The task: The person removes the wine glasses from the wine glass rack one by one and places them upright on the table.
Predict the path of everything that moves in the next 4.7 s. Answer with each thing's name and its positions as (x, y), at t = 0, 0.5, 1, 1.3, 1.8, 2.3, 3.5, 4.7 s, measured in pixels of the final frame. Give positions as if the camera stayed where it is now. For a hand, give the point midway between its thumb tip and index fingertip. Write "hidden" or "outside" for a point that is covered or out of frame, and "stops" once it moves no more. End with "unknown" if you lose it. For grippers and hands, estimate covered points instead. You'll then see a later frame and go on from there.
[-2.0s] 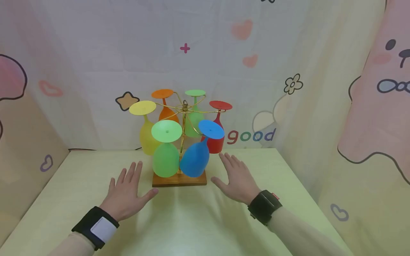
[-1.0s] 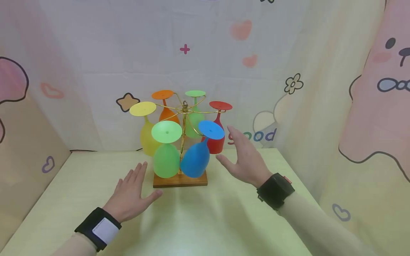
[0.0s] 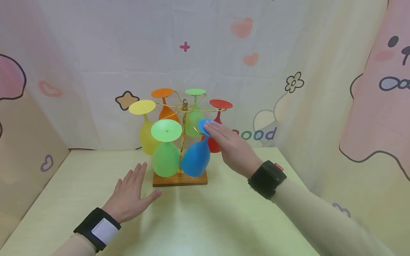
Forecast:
blue plastic wine glass: (199, 151) (197, 151) (197, 139) (203, 137) (217, 155) (201, 185) (185, 187) (129, 183)
right hand: (214, 135) (205, 132) (208, 119) (214, 118) (229, 132) (224, 173) (199, 191) unknown

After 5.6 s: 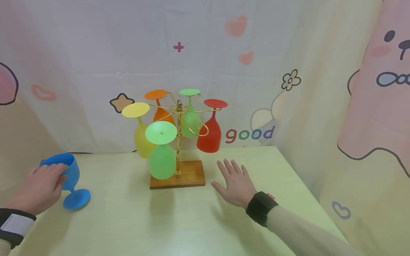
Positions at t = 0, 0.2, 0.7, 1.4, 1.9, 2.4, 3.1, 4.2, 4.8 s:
blue plastic wine glass: (68, 179) (67, 180) (66, 183) (67, 182) (60, 183) stops
green plastic wine glass: (162, 153) (162, 153) (162, 153) (162, 153) (162, 153) (162, 153) (162, 153) (160, 156) (167, 146)
left hand: (80, 171) (77, 173) (77, 175) (82, 172) (106, 158) (143, 151) (176, 146) (167, 133) (172, 120)

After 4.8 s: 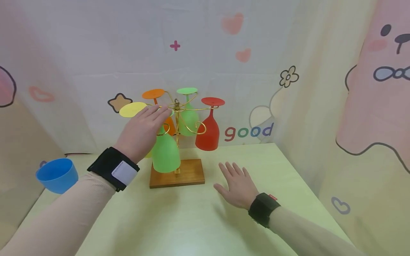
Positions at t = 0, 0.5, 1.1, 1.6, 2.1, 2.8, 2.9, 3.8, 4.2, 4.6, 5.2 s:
green plastic wine glass: (165, 144) (174, 152) (170, 174) (170, 201) (173, 210) (176, 196) (177, 195) (178, 189) (180, 187) (198, 175) (238, 158)
left hand: (169, 118) (182, 128) (177, 152) (161, 164) (158, 187) (169, 199) (169, 199) (169, 197) (170, 196) (165, 182) (144, 175)

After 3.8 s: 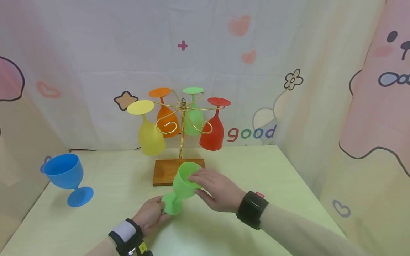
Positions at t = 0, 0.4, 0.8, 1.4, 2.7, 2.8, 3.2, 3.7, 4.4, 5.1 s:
green plastic wine glass: (183, 187) (185, 185) (202, 174) (242, 158) hidden hidden (259, 162) stops
left hand: (172, 195) (174, 194) (169, 180) (148, 173) unknown
right hand: (196, 182) (197, 185) (210, 174) (244, 155) unknown

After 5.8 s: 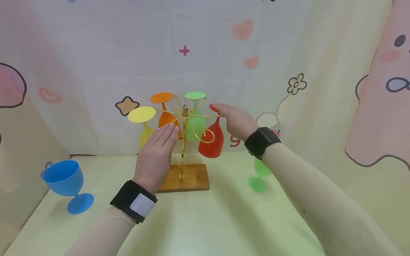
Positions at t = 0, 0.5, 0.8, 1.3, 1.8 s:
red plastic wine glass: (213, 135) (217, 138) (219, 138) (209, 125) (215, 120)
right hand: (222, 114) (226, 115) (221, 114) (213, 102) (220, 99)

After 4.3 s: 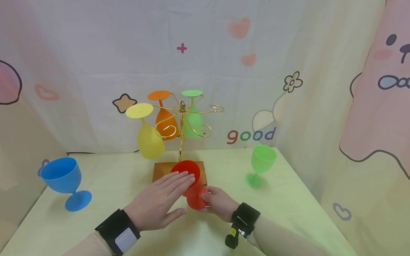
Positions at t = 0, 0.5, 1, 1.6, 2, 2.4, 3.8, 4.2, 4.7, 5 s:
red plastic wine glass: (191, 184) (186, 184) (159, 180) (114, 180) (110, 182) (110, 186) stops
left hand: (195, 191) (187, 194) (161, 191) (121, 188) (117, 187) (117, 190) (140, 149) (150, 124) (154, 116) (153, 117)
right hand: (200, 188) (198, 188) (206, 174) unknown

